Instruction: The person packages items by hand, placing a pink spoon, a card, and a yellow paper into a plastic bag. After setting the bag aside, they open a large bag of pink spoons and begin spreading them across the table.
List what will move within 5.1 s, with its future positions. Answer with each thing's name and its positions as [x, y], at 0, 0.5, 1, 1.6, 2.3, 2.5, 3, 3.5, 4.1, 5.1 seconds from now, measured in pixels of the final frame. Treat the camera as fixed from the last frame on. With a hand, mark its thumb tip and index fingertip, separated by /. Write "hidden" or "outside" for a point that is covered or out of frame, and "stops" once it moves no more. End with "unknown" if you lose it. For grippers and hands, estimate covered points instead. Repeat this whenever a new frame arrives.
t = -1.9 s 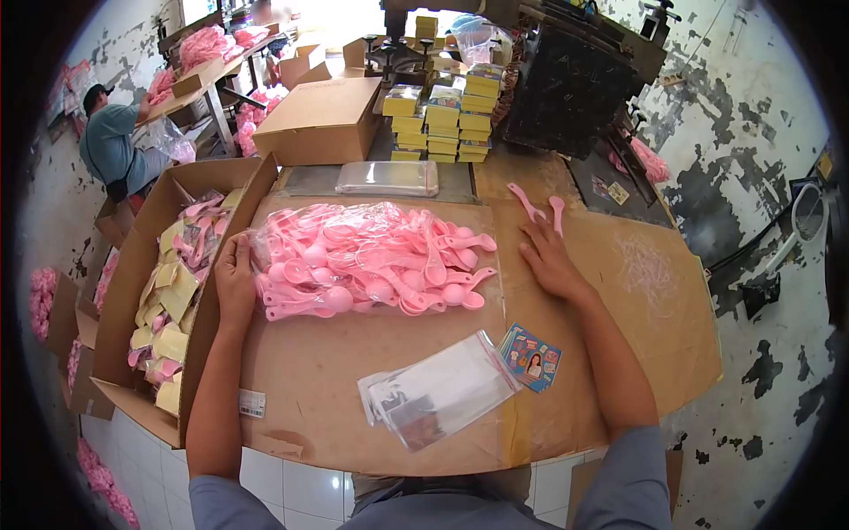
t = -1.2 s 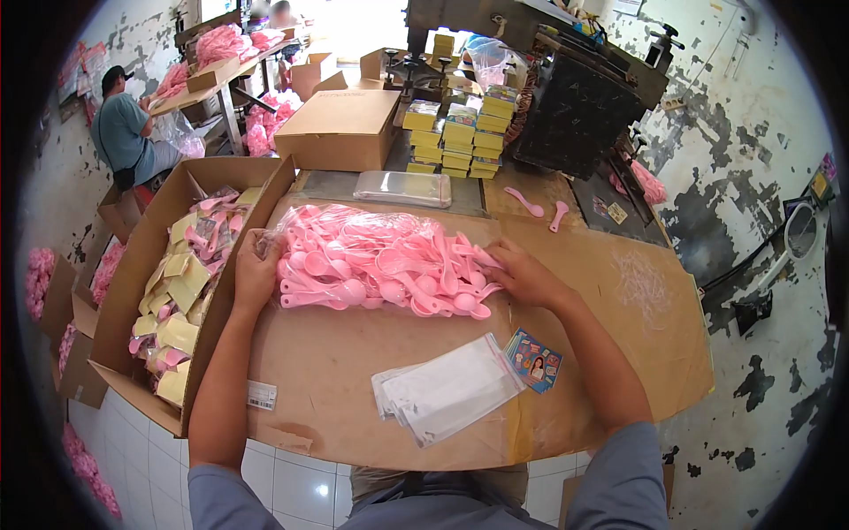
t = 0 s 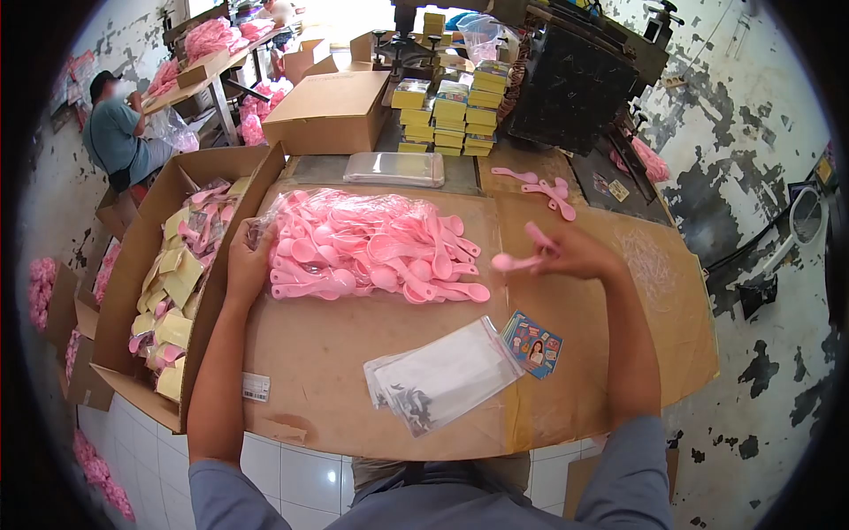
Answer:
right hand: [539, 269]/[542, 255] [453, 240]/[446, 222] [536, 212]/[535, 203] [482, 257]/[477, 244] [486, 220]/[492, 212] [453, 231]/[467, 236] [520, 174]/[528, 155] [496, 279]/[487, 257] [506, 257]/[505, 229] [444, 237]/[444, 223]

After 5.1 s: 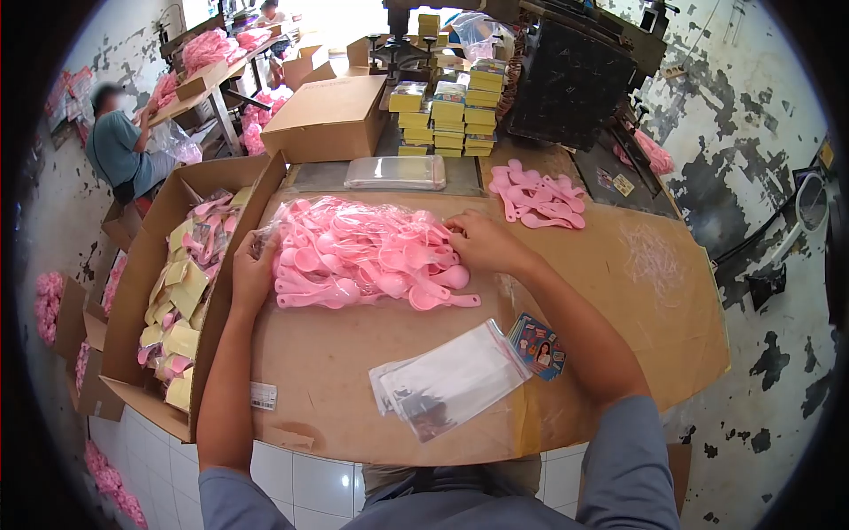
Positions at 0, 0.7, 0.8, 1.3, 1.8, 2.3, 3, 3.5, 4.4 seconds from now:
right hand: [447, 241]/[446, 226] [474, 275]/[469, 250] [465, 288]/[461, 263] [500, 277]/[499, 265] [488, 250]/[485, 225] [494, 290]/[485, 266] [473, 230]/[473, 209] [541, 199]/[539, 189] [516, 198]/[519, 177]

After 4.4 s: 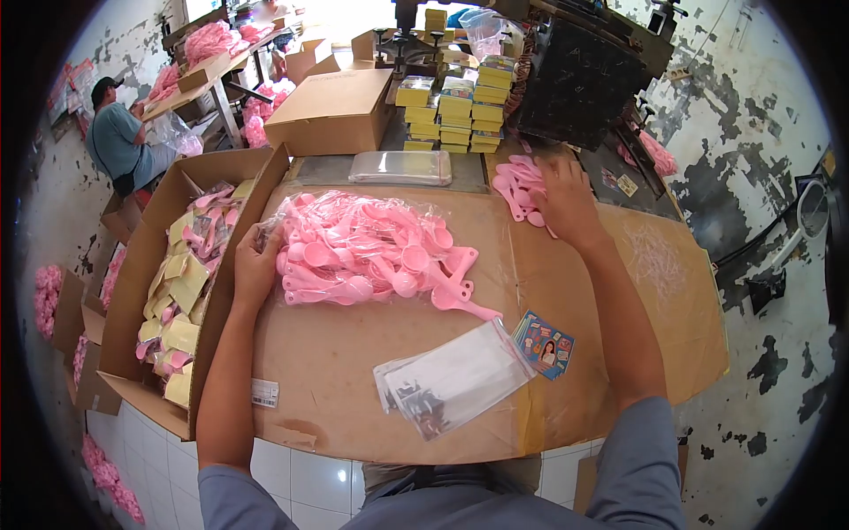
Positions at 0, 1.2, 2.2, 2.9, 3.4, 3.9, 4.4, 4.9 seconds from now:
pink measuring spoon: hidden hidden [471, 258] [471, 258] [471, 258] [510, 218] hidden hidden
right hand: [523, 196]/[527, 175] [468, 255]/[467, 244] [503, 209]/[506, 201] [484, 252]/[478, 241] [563, 185]/[569, 171] [520, 233]/[519, 227] [448, 262]/[458, 254] [485, 273]/[487, 242]

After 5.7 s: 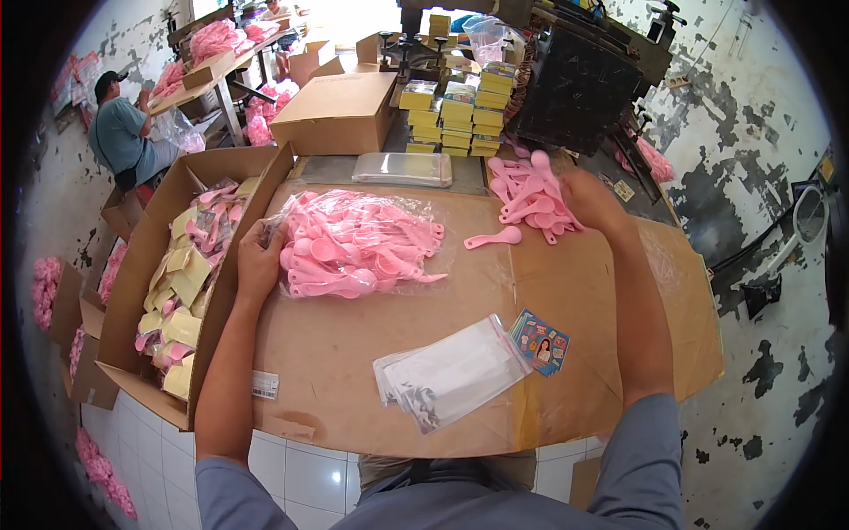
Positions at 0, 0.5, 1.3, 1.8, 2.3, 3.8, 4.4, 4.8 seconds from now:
right hand: [562, 191]/[563, 188] [491, 248]/[485, 240] [462, 239]/[467, 232] [449, 249]/[452, 237] [545, 195]/[549, 183] [497, 221]/[500, 216] [462, 256]/[468, 239] [480, 243]/[486, 236]

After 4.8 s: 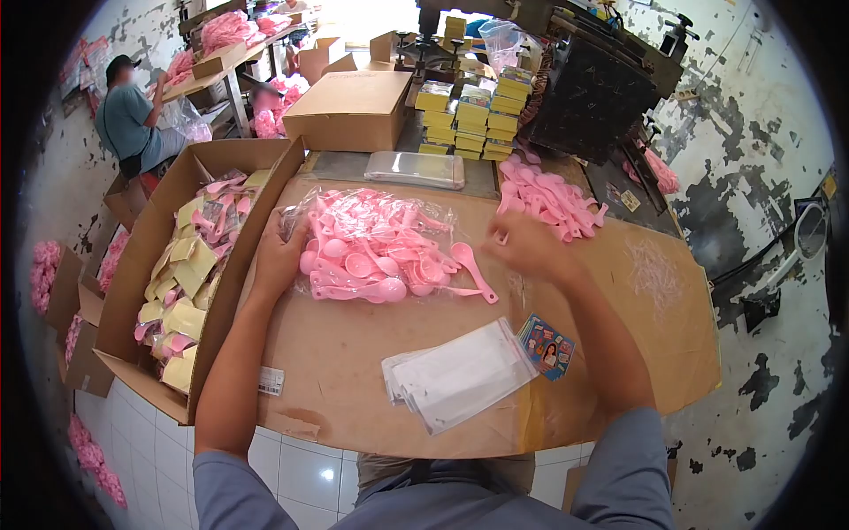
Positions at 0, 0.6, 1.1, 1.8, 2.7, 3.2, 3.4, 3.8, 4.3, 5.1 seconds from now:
left hand: [305, 221]/[296, 213] [314, 225]/[309, 224] [304, 213]/[309, 224] [304, 213]/[310, 220] stops
right hand: [492, 246]/[498, 240] [469, 233]/[474, 223] [454, 280]/[445, 245] [525, 269]/[522, 271] [471, 251]/[471, 227] [471, 234]/[481, 229] [526, 207]/[533, 201] [482, 305]/[474, 290] [452, 276]/[455, 264] [445, 252]/[445, 243]

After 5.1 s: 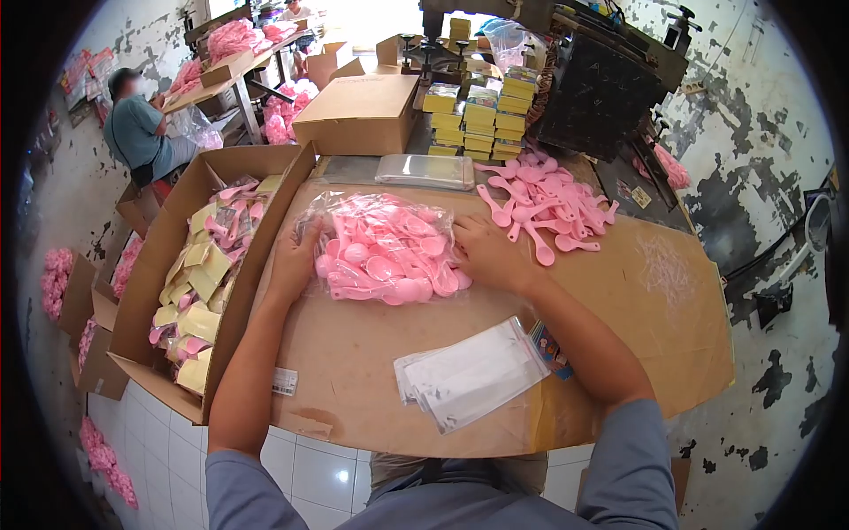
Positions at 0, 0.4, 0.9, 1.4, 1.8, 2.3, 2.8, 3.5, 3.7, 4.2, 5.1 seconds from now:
left hand: [318, 219]/[323, 219] [319, 219]/[325, 222] [314, 216]/[320, 224] [314, 216]/[321, 222] [314, 216]/[320, 226] [315, 216]/[320, 230] [316, 216]/[322, 231] [315, 218]/[319, 232] [317, 218]/[320, 233] [317, 218]/[324, 226] [345, 241]/[339, 229]
right hand: [455, 253]/[455, 244] [521, 240]/[524, 239] [450, 279]/[467, 276] [479, 268]/[491, 266] [544, 201]/[549, 180] [466, 256]/[476, 248] [550, 203]/[561, 180] [516, 261]/[515, 255] [552, 204]/[553, 197] [516, 228]/[517, 220] [538, 215]/[540, 199]

